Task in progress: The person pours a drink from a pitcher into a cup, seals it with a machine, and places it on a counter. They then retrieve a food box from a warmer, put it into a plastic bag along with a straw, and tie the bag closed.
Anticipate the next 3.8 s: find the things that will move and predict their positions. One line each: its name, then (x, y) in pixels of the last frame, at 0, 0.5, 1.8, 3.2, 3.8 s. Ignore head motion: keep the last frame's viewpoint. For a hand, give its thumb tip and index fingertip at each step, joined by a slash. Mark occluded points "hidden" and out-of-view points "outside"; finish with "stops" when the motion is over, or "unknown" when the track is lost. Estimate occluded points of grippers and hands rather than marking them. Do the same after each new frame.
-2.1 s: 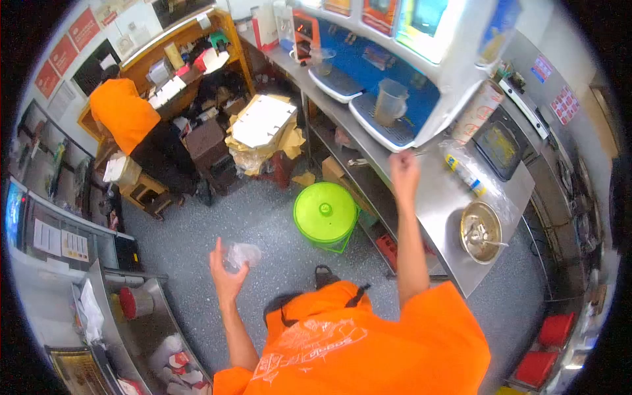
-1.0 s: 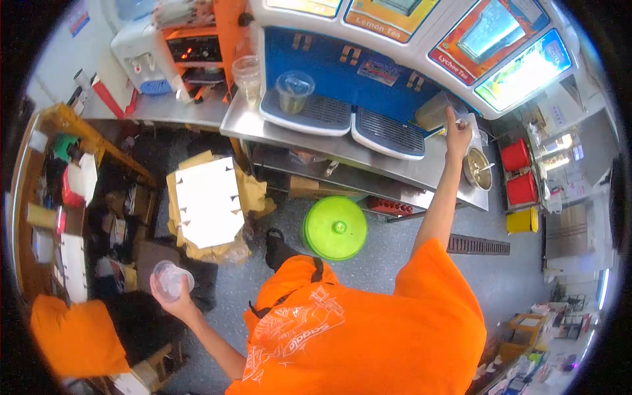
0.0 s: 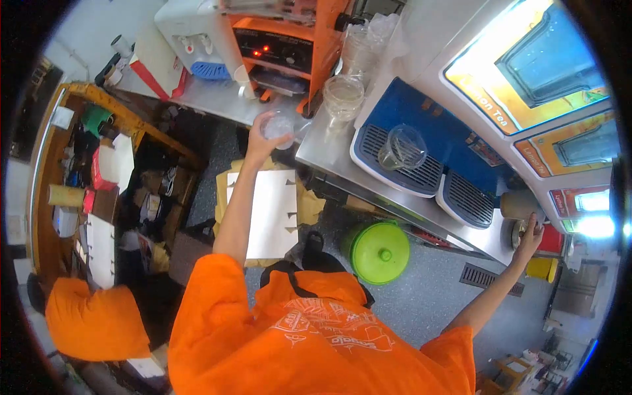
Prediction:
clear plastic cup: (282, 128) (272, 105) (282, 212) (315, 216) (354, 223)
metal sliding tray of the cup sealer: (276, 82) (276, 87) (273, 105) stops
left hand: (291, 135)/(274, 112) (276, 103)/(269, 87) (295, 217)/(277, 197) (326, 227)/(315, 200) (360, 238)/(358, 208)

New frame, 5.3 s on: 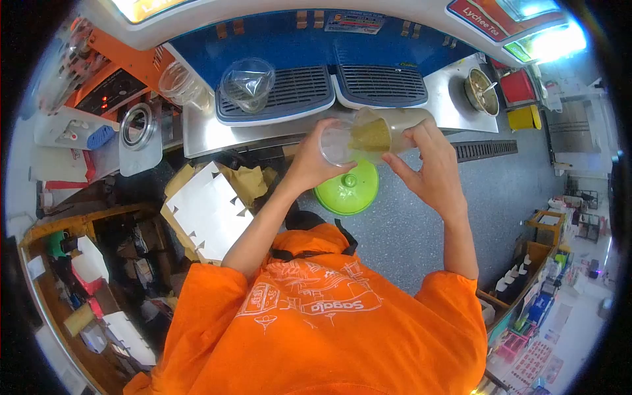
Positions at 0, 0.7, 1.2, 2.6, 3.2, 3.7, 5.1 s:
clear plastic pitcher: (387, 130) (402, 111) (391, 107) hidden hidden hidden hidden
clear plastic cup: (339, 143) (345, 136) (343, 130) (116, 146) (131, 156) (132, 157) hidden
metal sliding tray of the cup sealer: (139, 136) (139, 136) (139, 136) (139, 136) (130, 140) (127, 141) (123, 125)
left hand: (352, 163)/(337, 117) (358, 155)/(340, 110) (355, 152)/(340, 109) (145, 187)/(127, 187) (142, 178)/(141, 177) (140, 175)/(140, 173) (113, 134)/(111, 138)
right hand: (390, 155)/(408, 136) (391, 148)/(405, 126) (392, 138)/(406, 123) (126, 154)/(109, 117) (129, 146)/(126, 115) (59, 109)/(33, 116) (54, 86)/(54, 66)

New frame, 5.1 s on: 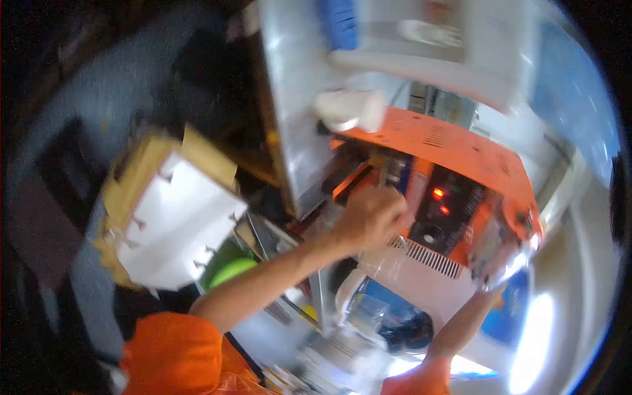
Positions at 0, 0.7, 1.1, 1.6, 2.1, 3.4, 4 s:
metal sliding tray of the cup sealer: (387, 188) (411, 267) (411, 267) (411, 267) (411, 267) (411, 267) (386, 230)
black-handled sealer lever: hidden (513, 230) (492, 285) (459, 353) (453, 342) (524, 268) hidden
left hand: (405, 217)/(401, 206) (511, 278)/(515, 261) (508, 269)/(509, 250) (502, 263)/(502, 242) (507, 262)/(505, 243) (517, 270)/(516, 251) (518, 267)/(517, 246)
right hand: (519, 220)/(527, 209) (519, 239)/(515, 231) (502, 290)/(499, 287) (461, 360)/(457, 346) (460, 348)/(450, 334) (518, 279)/(520, 267) (374, 210)/(376, 205)

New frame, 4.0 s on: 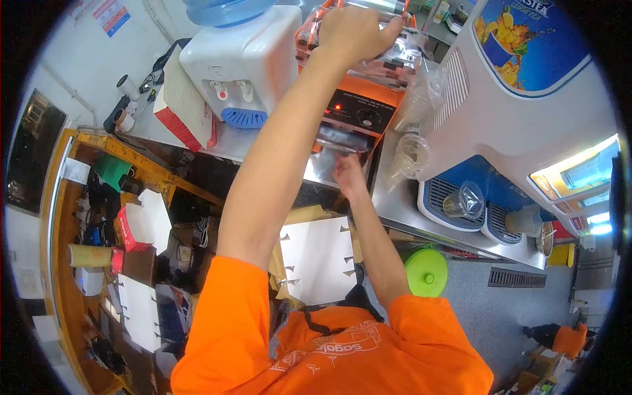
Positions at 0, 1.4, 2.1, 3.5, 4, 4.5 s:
clear plastic cup: hidden (369, 189) hidden outside stops
left hand: (398, 20)/(372, 24) (304, 186)/(324, 183) unknown
right hand: (343, 155)/(348, 150) (352, 196)/(388, 177) unknown

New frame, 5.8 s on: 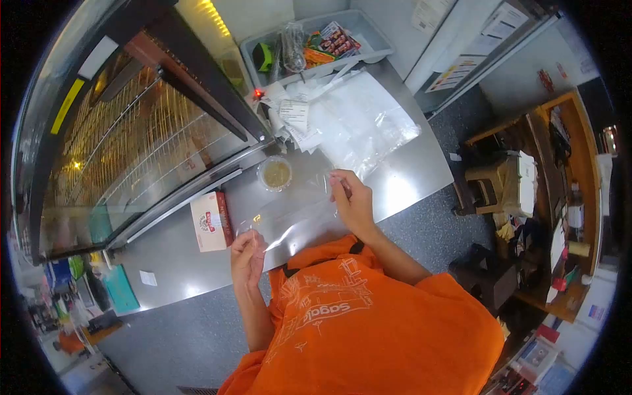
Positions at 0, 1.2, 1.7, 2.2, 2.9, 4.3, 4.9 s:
clear plastic bag: (291, 219) (265, 289) (313, 306) (456, 293) (510, 294) (543, 221) (494, 265)
left hand: (251, 240)/(251, 224) (275, 266)/(274, 275) (321, 291)/(310, 303) (450, 297)/(448, 297) (516, 285)/(519, 286) (540, 228)/(542, 224) (489, 272)/(488, 268)
right hand: (333, 179)/(331, 173) (281, 282)/(279, 270) (330, 303)/(334, 298) (461, 296)/(466, 290) (512, 293)/(511, 292) (545, 227)/(549, 229) (506, 273)/(508, 272)

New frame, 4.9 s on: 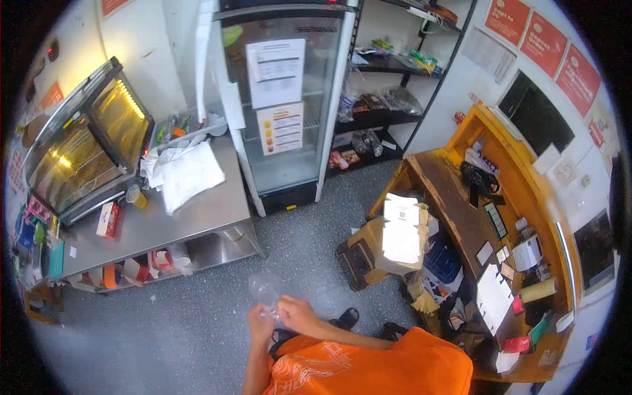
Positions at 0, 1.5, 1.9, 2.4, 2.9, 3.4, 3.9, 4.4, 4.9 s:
clear plastic bag: (267, 296) (122, 245) (115, 258) (109, 263) (102, 250) (101, 258) (102, 247) (115, 237) (117, 226)
left hand: (277, 311)/(274, 305) (130, 246)/(131, 249) (112, 258)/(111, 259) (108, 269)/(106, 270) (98, 261)/(95, 262) (94, 260)/(91, 260) (95, 256)/(92, 251) (104, 237)/(104, 231) (110, 227)/(112, 224)
right hand: (284, 309)/(287, 308) (128, 243)/(130, 240) (116, 260)/(118, 257) (113, 262)/(112, 262) (114, 256)/(112, 254) (109, 255)/(107, 251) (112, 239)/(108, 231) (122, 232)/(121, 225) (128, 209)/(134, 203)

